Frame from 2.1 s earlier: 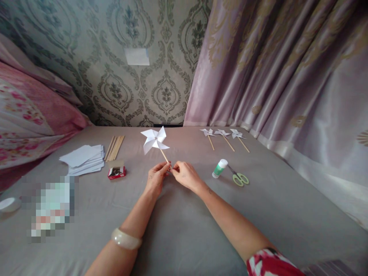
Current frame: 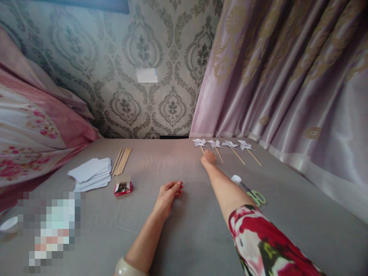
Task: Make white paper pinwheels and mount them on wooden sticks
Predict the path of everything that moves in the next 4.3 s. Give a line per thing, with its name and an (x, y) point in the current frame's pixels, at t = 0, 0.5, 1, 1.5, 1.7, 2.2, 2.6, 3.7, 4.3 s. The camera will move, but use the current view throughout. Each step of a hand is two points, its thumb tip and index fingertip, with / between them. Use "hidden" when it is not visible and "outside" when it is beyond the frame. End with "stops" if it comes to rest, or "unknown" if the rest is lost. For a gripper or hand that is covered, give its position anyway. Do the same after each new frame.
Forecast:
left hand: (183, 182)/(183, 185) (184, 182)/(183, 185) (184, 182)/(183, 185) (184, 182)/(183, 184) (184, 182)/(183, 184) (184, 183)/(183, 185) (184, 184)/(182, 185) (186, 189)/(184, 193) (78, 181)/(81, 179)

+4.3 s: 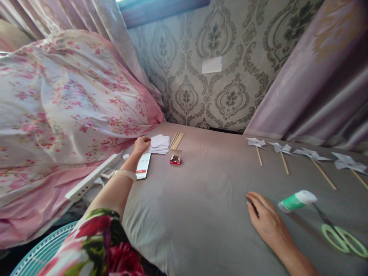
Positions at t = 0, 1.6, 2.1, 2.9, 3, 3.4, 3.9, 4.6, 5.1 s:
green and white glue stick: (297, 202) (297, 201) (220, 160) (191, 151) stops
white square paper sheet: (159, 141) (160, 139) (163, 122) (177, 136) (178, 139) (194, 151) (237, 194) (266, 183) (256, 188)
left hand: (153, 143)/(154, 143) (154, 142)/(155, 141) (154, 127)/(154, 126) (180, 144)/(178, 145) (183, 147)/(181, 148) (204, 161)/(201, 161) (237, 188)/(230, 193) (236, 170)/(245, 188) (250, 194)/(242, 196)
right hand: (249, 203)/(244, 196) (288, 202)/(299, 200) (217, 163)/(219, 163) (190, 158)/(191, 155) (193, 158)/(194, 154) (219, 154)/(218, 157) (262, 187)/(256, 187) (281, 195)/(275, 202) (275, 197)/(274, 207)

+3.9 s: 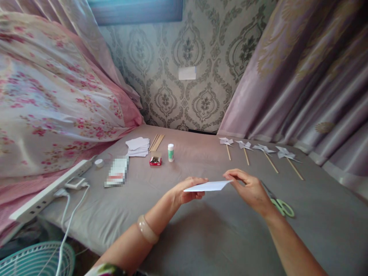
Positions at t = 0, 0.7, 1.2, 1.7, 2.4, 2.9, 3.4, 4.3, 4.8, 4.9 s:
white square paper sheet: (209, 186) (230, 173) (223, 177) (212, 168) (212, 170) (212, 170) (211, 159) (213, 186) stops
scissors with light green handles: (278, 202) (278, 202) (278, 202) (273, 198) (277, 204) (278, 207) (275, 196) (234, 181) stops
left hand: (209, 181)/(204, 185) (209, 165)/(217, 180) (220, 184)/(214, 188) (208, 175)/(204, 180) (209, 176)/(205, 181) (209, 175)/(205, 181) (211, 166)/(205, 171) (169, 178)/(167, 181) (113, 175)/(116, 170) (112, 177)/(117, 170)
right hand: (227, 176)/(224, 177) (241, 181)/(238, 188) (238, 184)/(238, 193) (274, 199)/(276, 200) (271, 204)/(283, 211) (271, 210)/(285, 222) (272, 199)/(279, 210) (222, 179)/(231, 190) stops

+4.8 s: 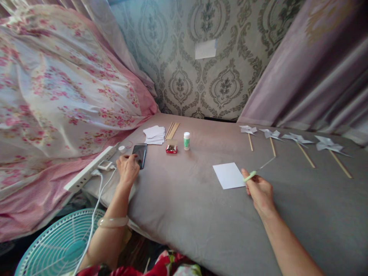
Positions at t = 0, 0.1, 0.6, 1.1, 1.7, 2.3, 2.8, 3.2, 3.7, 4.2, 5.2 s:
white square paper sheet: (229, 176) (229, 176) (229, 176) (229, 176) (228, 176) (229, 176) (229, 176) (229, 176) (229, 177) (229, 176) (219, 161)
left hand: (134, 160)/(136, 156) (133, 162)/(137, 155) (135, 160)/(138, 154) (210, 177)/(208, 175) (209, 180)/(210, 179) (174, 174)/(170, 180) (142, 160)/(134, 155) (142, 158)/(136, 156) (139, 158)/(133, 156) (205, 179)/(202, 176) (215, 162)/(209, 159)
right hand: (241, 170)/(248, 183) (241, 171)/(249, 183) (241, 170)/(248, 182) (242, 171)/(249, 182) (240, 172)/(247, 183) (239, 174)/(247, 185) (239, 175)/(244, 183) (239, 176)/(243, 183) (239, 175)/(243, 182) (240, 174)/(245, 184) (238, 172)/(242, 173)

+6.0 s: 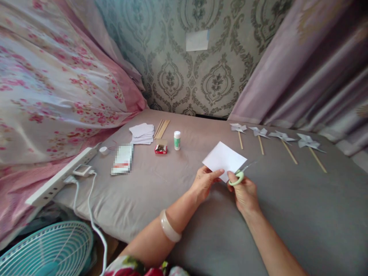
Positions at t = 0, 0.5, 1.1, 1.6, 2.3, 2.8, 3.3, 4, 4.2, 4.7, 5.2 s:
white square paper sheet: (224, 161) (212, 144) (213, 142) (226, 149) (241, 156) (210, 141) (205, 143) (222, 147) (227, 150) stops
scissors with light green handles: (240, 174) (236, 173) (238, 174) (227, 176) (225, 178) (230, 181) (232, 180) (234, 191) stops
left hand: (227, 171)/(222, 167) (216, 157)/(209, 161) (218, 155)/(210, 159) (227, 163)/(220, 167) (236, 171)/(228, 173) (215, 154)/(208, 158) (210, 155)/(203, 159) (225, 162)/(218, 167) (229, 165)/(222, 169) stops
right hand: (228, 172)/(233, 180) (227, 174)/(230, 182) (231, 179)/(229, 176) (220, 178)/(219, 184) (219, 180)/(221, 180) (222, 180)/(223, 185) (225, 186)/(229, 189) (230, 195)/(232, 202) (230, 196)/(233, 203) (226, 195)/(234, 202) (224, 194)/(234, 202)

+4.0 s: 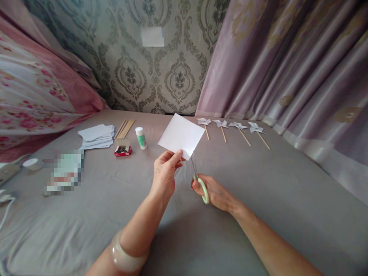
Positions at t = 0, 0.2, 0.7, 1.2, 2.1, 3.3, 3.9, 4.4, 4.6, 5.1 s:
white square paper sheet: (181, 136) (186, 139) (187, 139) (187, 139) (187, 138) (193, 141) (190, 142) (191, 142) (188, 141) (194, 150)
scissors with light green handles: (198, 179) (197, 180) (198, 179) (198, 179) (198, 178) (200, 176) (199, 175) (199, 175) (198, 177) (228, 155)
left hand: (185, 151)/(181, 158) (189, 153)/(185, 159) (190, 153)/(186, 159) (190, 154)/(186, 159) (189, 153)/(186, 159) (194, 156)/(191, 161) (193, 156)/(191, 161) (194, 156)/(191, 162) (191, 155)/(187, 161) (185, 158)/(186, 159)
right hand: (192, 183)/(199, 191) (191, 185)/(199, 192) (189, 185)/(200, 191) (188, 185)/(201, 191) (187, 184)/(201, 191) (188, 181)/(201, 189) (188, 180)/(201, 188) (188, 179)/(202, 188) (187, 183)/(199, 190) (215, 156)/(216, 164)

